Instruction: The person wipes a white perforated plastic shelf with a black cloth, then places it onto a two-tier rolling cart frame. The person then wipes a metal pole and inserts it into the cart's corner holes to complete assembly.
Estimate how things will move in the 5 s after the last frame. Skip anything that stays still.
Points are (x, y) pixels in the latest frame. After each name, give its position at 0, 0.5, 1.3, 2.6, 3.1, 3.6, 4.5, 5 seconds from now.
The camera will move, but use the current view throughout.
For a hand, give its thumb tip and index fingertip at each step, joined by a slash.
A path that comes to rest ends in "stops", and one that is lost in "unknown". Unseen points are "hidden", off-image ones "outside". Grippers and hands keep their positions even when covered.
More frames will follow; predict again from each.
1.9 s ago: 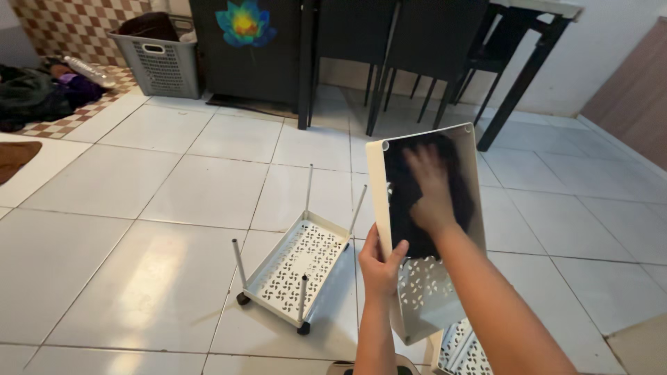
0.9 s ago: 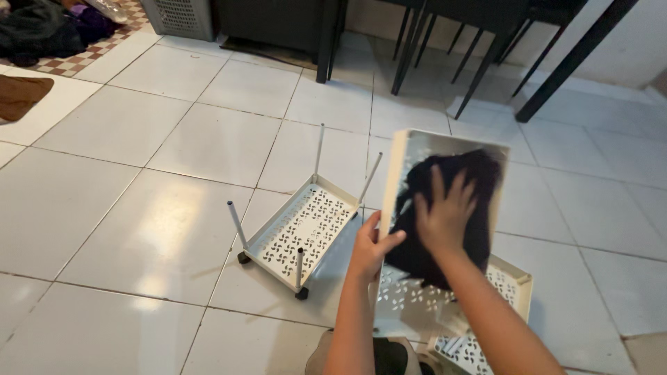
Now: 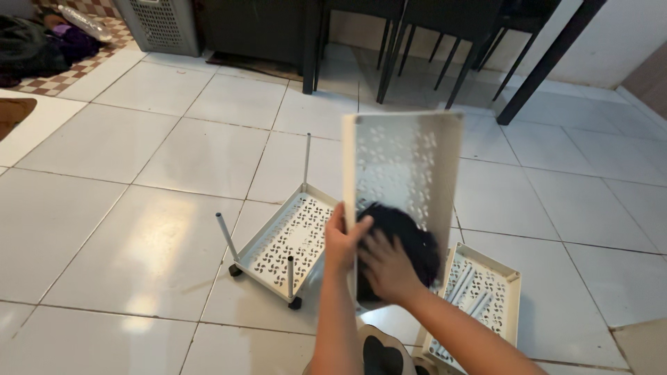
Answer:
white perforated plastic shelf tray: (399, 208) (436, 234) (414, 207) (347, 178) (407, 203) (454, 241) (433, 203) (466, 242)
black cloth: (396, 253) (450, 206) (409, 258) (396, 229) (417, 239) (481, 209) (437, 254) (489, 219)
left hand: (368, 219)/(356, 202) (404, 253)/(402, 221) (385, 223)/(371, 197) (338, 221)/(323, 207) (387, 224)/(377, 209) (417, 259)/(418, 230) (402, 223)/(393, 204) (434, 258)/(432, 234)
right hand: (367, 273)/(360, 248) (444, 184)/(466, 158) (388, 272)/(376, 239) (389, 265)/(387, 249) (387, 253)/(386, 227) (477, 194)/(492, 164) (398, 270)/(391, 226) (482, 192)/(509, 157)

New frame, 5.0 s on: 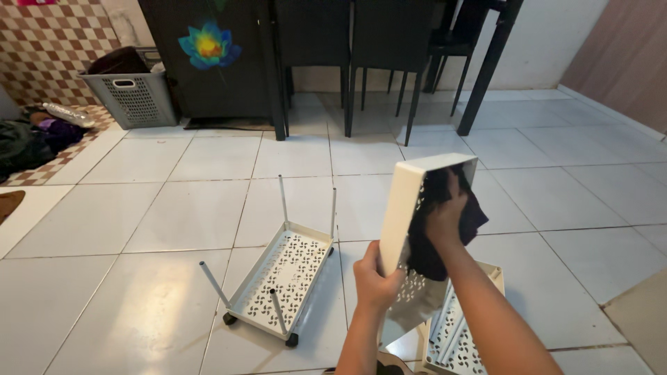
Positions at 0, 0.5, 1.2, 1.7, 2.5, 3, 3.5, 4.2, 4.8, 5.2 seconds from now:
white perforated plastic shelf tray: (422, 245) (418, 239) (358, 218) (417, 256) (363, 221) (407, 248) (379, 224) (408, 248) (407, 244) (386, 240)
black cloth: (443, 222) (439, 211) (379, 279) (419, 221) (384, 271) (417, 217) (398, 253) (410, 218) (424, 228) (395, 277)
left hand: (398, 265)/(392, 244) (388, 267)/(387, 244) (330, 225)/(328, 227) (394, 257)/(384, 244) (340, 233)/(337, 231) (386, 259)/(377, 244) (361, 240)/(353, 233) (384, 256)/(376, 244) (388, 260)/(378, 246) (362, 243)/(355, 239)
right hand: (432, 199)/(444, 165) (424, 205)/(430, 166) (364, 305)/(348, 284) (407, 212)/(415, 183) (360, 298)/(345, 266) (410, 205)/(420, 173) (390, 260)/(394, 224) (392, 226)/(392, 182) (416, 223)/(428, 196) (371, 279)/(364, 255)

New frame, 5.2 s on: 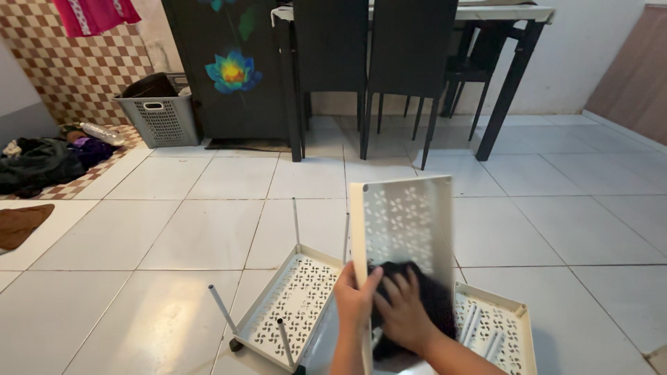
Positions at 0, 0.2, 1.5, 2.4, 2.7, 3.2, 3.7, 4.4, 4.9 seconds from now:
white perforated plastic shelf tray: (402, 269) (417, 285) (428, 283) (406, 261) (409, 261) (407, 263) (408, 266) (397, 254) (395, 248)
black cloth: (411, 307) (419, 287) (437, 269) (424, 279) (426, 280) (417, 290) (412, 296) (426, 307) (421, 302)
left hand: (377, 271)/(370, 265) (388, 279)/(383, 274) (388, 283)/(384, 270) (373, 275)/(368, 261) (372, 275)/(367, 259) (373, 275)/(366, 260) (394, 276)/(375, 259) (364, 264)/(363, 257) (366, 266)/(360, 253)
right hand: (386, 308)/(379, 282) (392, 268)/(390, 241) (418, 244)/(425, 208) (424, 259)/(422, 227) (426, 259)/(414, 234) (397, 276)/(375, 266) (393, 279)/(382, 261) (401, 296)/(387, 274) (383, 300)/(370, 278)

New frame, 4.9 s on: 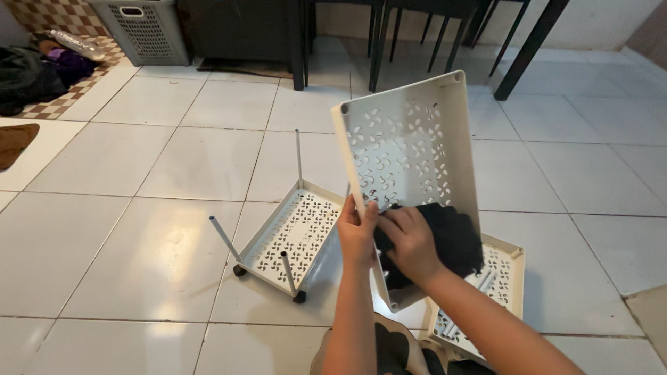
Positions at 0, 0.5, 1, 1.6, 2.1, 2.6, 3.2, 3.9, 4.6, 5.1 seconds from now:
white perforated plastic shelf tray: (406, 187) (402, 191) (398, 191) (377, 190) (439, 223) (454, 241) (438, 232) (376, 191) (437, 228) (387, 185)
black cloth: (429, 244) (430, 250) (422, 261) (409, 253) (434, 229) (453, 230) (451, 220) (411, 238) (428, 204) (408, 258)
left hand: (373, 204)/(367, 190) (369, 206)/(365, 194) (362, 207)/(362, 198) (342, 202)/(342, 197) (415, 229)/(400, 210) (418, 232)/(411, 217) (416, 234)/(404, 214) (359, 211)/(352, 204) (397, 227)/(390, 210) (357, 203)/(355, 197)
right hand: (388, 240)/(378, 217) (385, 236)/(374, 222) (408, 237)/(390, 224) (372, 264)/(355, 235) (415, 191)/(423, 163) (427, 174)/(437, 153) (467, 175)/(479, 155) (403, 244)/(419, 225) (438, 178)/(437, 146) (375, 263)/(361, 240)

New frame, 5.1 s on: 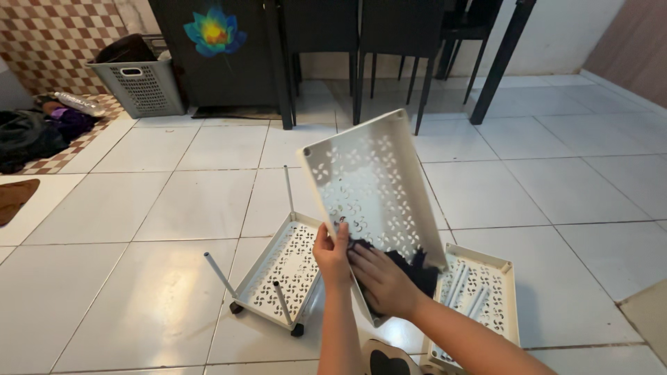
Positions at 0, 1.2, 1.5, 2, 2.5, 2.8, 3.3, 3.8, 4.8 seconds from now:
white perforated plastic shelf tray: (371, 208) (416, 249) (411, 248) (415, 251) (415, 240) (372, 214) (386, 221) (378, 214) (374, 212)
black cloth: (396, 276) (403, 231) (402, 231) (410, 238) (425, 235) (401, 258) (390, 251) (391, 277) (397, 269)
left hand: (344, 227)/(343, 222) (384, 252)/(378, 238) (379, 260)/(374, 239) (381, 262)/(376, 240) (384, 264)/(378, 239) (356, 250)/(344, 229) (361, 238)/(350, 227) (340, 231)/(339, 225) (347, 231)/(343, 225)
right hand: (366, 284)/(351, 262) (376, 194)/(378, 170) (395, 196)/(401, 166) (373, 208)/(382, 182) (425, 186)/(449, 175) (401, 241)/(409, 224) (395, 227)/(392, 206) (359, 276)/(349, 263) (365, 260)/(351, 242)

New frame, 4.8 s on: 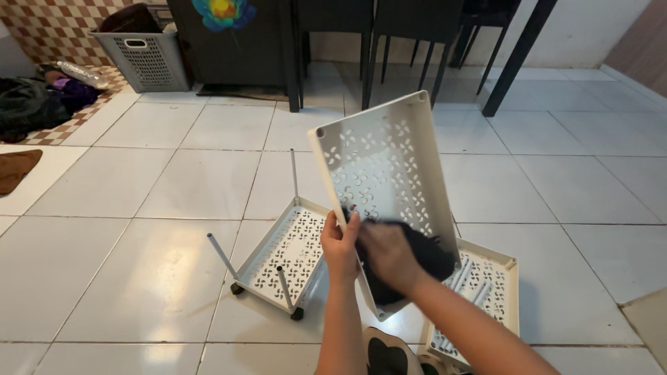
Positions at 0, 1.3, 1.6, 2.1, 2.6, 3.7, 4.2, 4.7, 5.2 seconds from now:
white perforated plastic shelf tray: (384, 200) (349, 186) (393, 207) (422, 236) (399, 207) (430, 243) (428, 243) (417, 231) (395, 219)
black cloth: (404, 258) (394, 236) (401, 254) (426, 225) (404, 256) (426, 218) (433, 227) (426, 221) (412, 240)
left hand: (355, 217)/(351, 211) (332, 214)/(325, 211) (366, 219)/(359, 212) (389, 232)/(383, 223) (363, 216)/(360, 211) (392, 244)/(388, 219) (388, 247)/(389, 222) (383, 246)/(379, 218) (373, 241)/(365, 216)
right hand: (372, 247)/(360, 229) (389, 248)/(380, 233) (372, 240)/(369, 225) (417, 189)/(425, 168) (366, 246)/(360, 231) (403, 186)/(399, 162) (434, 184)/(432, 159) (435, 182)/(437, 153) (422, 218)/(423, 197)

